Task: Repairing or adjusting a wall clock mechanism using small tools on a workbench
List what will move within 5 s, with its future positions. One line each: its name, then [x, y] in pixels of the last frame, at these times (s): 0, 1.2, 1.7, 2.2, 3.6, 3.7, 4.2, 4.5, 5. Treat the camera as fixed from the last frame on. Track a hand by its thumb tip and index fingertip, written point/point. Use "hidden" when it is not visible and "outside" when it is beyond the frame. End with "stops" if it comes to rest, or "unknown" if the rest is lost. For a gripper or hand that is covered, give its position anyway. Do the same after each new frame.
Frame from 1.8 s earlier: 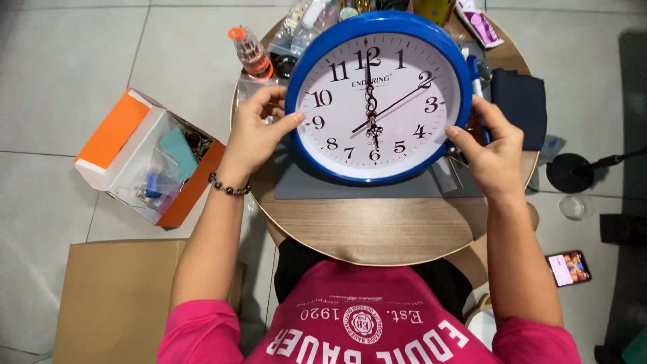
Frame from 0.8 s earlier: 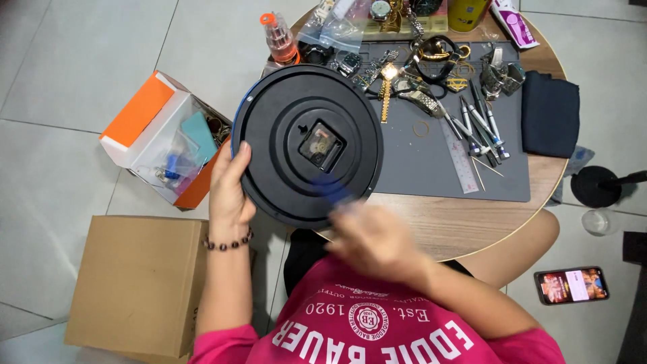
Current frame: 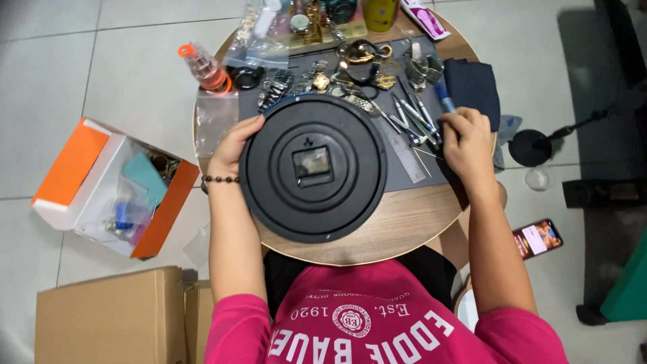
blue wall clock with black back: [313, 167] [332, 158] [332, 156] [327, 156] [321, 148] [325, 146] [329, 142] [327, 143] [323, 141]
left hand: [264, 118]/[274, 117] [280, 125]/[283, 110] [282, 124]/[283, 109] [281, 121]/[282, 108] [264, 103]/[274, 103] [268, 96]/[278, 94] [266, 95]/[275, 85] stops
right hand: [445, 123]/[441, 119] [391, 74]/[387, 67] [354, 165]/[345, 164] [303, 180]/[315, 169] [305, 217]/[307, 176] [319, 209]/[312, 178] [302, 230]/[310, 188] [345, 153]/[345, 131] [337, 161]/[332, 131]

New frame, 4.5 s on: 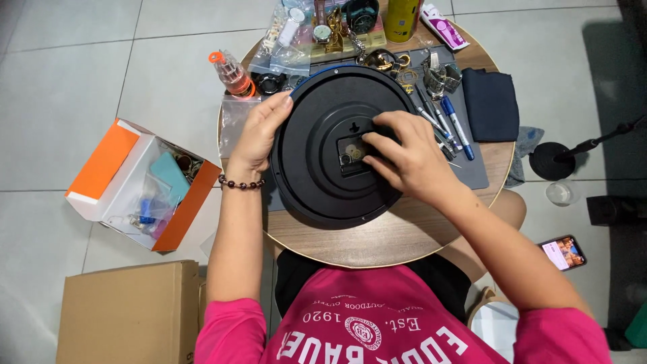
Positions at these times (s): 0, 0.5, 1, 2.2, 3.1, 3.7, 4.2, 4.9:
blue wall clock with black back: [346, 148] [342, 146] [346, 142] [344, 140] [343, 139] [344, 141] [345, 138] [308, 126]
left hand: [289, 99]/[299, 90] [288, 99]/[298, 90] [301, 89]/[310, 86] [302, 98]/[310, 99] [300, 100]/[308, 101] [302, 101]/[310, 101] [303, 96]/[308, 98] [238, 105]/[232, 109]
right hand: [363, 157]/[365, 137] [355, 165]/[351, 136] [355, 151]/[356, 124] [350, 147]/[351, 118] [347, 147]/[351, 119] [348, 149]/[350, 119] [399, 155]/[401, 143] [482, 116]/[479, 114]

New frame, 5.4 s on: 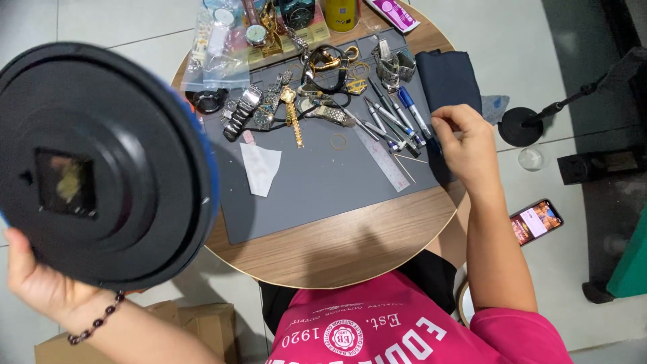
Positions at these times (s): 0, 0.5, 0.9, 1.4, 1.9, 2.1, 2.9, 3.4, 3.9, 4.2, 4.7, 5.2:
blue wall clock with black back: [96, 167] [194, 235] [265, 227] [296, 185] [298, 182] [299, 183] [313, 170] [269, 239] [293, 214] [328, 170] [328, 172] [321, 165]
long black screwdriver: [384, 99] [384, 99] [384, 99] [384, 99] [384, 99] [384, 99] [384, 99] [392, 105] [427, 83] [428, 95] [337, 68] [296, 55]
left hand: [14, 231]/[19, 198] [107, 265]/[121, 239] [182, 228]/[194, 214] [227, 158]/[236, 157] [228, 159]/[236, 150] [226, 161]/[235, 152] [245, 137]/[251, 127] [192, 210]/[197, 202] [226, 181]/[236, 176] [259, 140]/[271, 138] [270, 119]/[278, 111] [264, 110]/[273, 100]
right hand: [437, 120]/[433, 121] [405, 124]/[415, 129] [432, 113]/[424, 99] [427, 135]/[420, 120] [391, 134]/[394, 131] [381, 132]/[389, 132] [392, 117]/[401, 108] [395, 119]/[403, 119] [442, 93]/[444, 89] [440, 100]/[439, 93] [324, 56]/[345, 72] [282, 48]/[296, 50]

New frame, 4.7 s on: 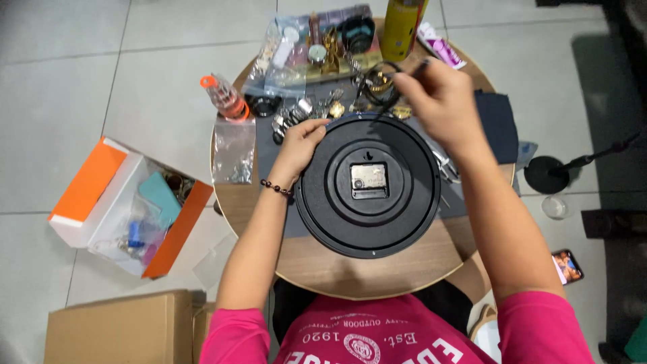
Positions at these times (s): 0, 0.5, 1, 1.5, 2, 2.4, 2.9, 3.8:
long black screwdriver: [402, 90] [365, 70] [366, 76] [357, 87] [358, 86] [351, 94] [359, 89] [359, 81]
left hand: [324, 128]/[331, 122] [321, 120]/[328, 112] [323, 124]/[330, 116] [331, 107]/[337, 96] [351, 113]/[359, 103] [354, 114]/[360, 102] stops
right hand: [397, 78]/[413, 93] [359, 66]/[370, 70] [356, 73]/[370, 73] [346, 81]/[374, 77] [348, 89]/[363, 85] [350, 80]/[355, 77] [356, 72]/[365, 71] [364, 67]/[359, 52]

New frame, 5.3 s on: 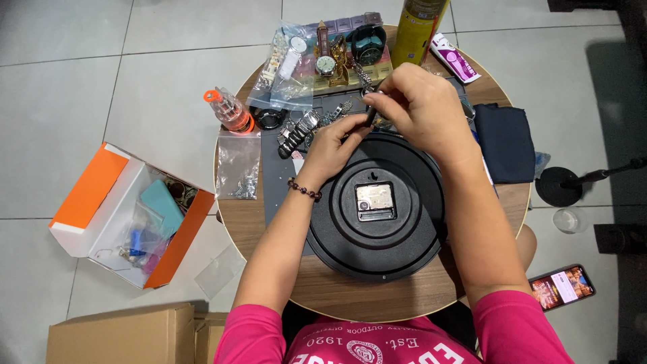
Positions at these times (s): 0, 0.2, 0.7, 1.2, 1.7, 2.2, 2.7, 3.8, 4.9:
right hand: [369, 98]/[391, 96] [370, 101]/[376, 98] [366, 103]/[370, 90] [363, 104]/[371, 98] [364, 104]/[367, 93] [359, 100]/[368, 98] [364, 102]/[366, 92] [358, 102]/[387, 99] [383, 91]/[378, 65]

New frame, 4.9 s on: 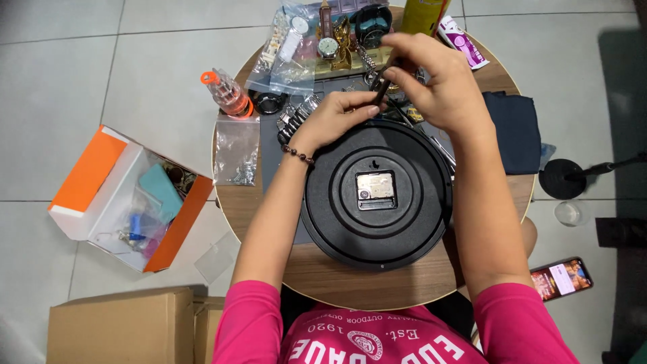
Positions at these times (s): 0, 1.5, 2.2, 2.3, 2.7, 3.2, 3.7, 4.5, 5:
long black screwdriver: [384, 89] [380, 75] [390, 91] [398, 89] [399, 92] [398, 101] [403, 94] [421, 86] [433, 81]
left hand: [376, 111]/[387, 96] [369, 109]/[378, 96] [359, 113]/[375, 103] [356, 115]/[369, 105] [366, 121]/[372, 116] [354, 123]/[369, 119] [358, 120]/[366, 116] [367, 119]/[373, 103] [261, 119]/[265, 116]
right hand: [389, 71]/[384, 41] [372, 72]/[371, 60] [385, 92]/[384, 80] [396, 90]/[398, 72] [393, 112]/[396, 75] [385, 103]/[385, 96] [405, 91]/[404, 85] [431, 79]/[428, 75] [446, 71]/[446, 70]

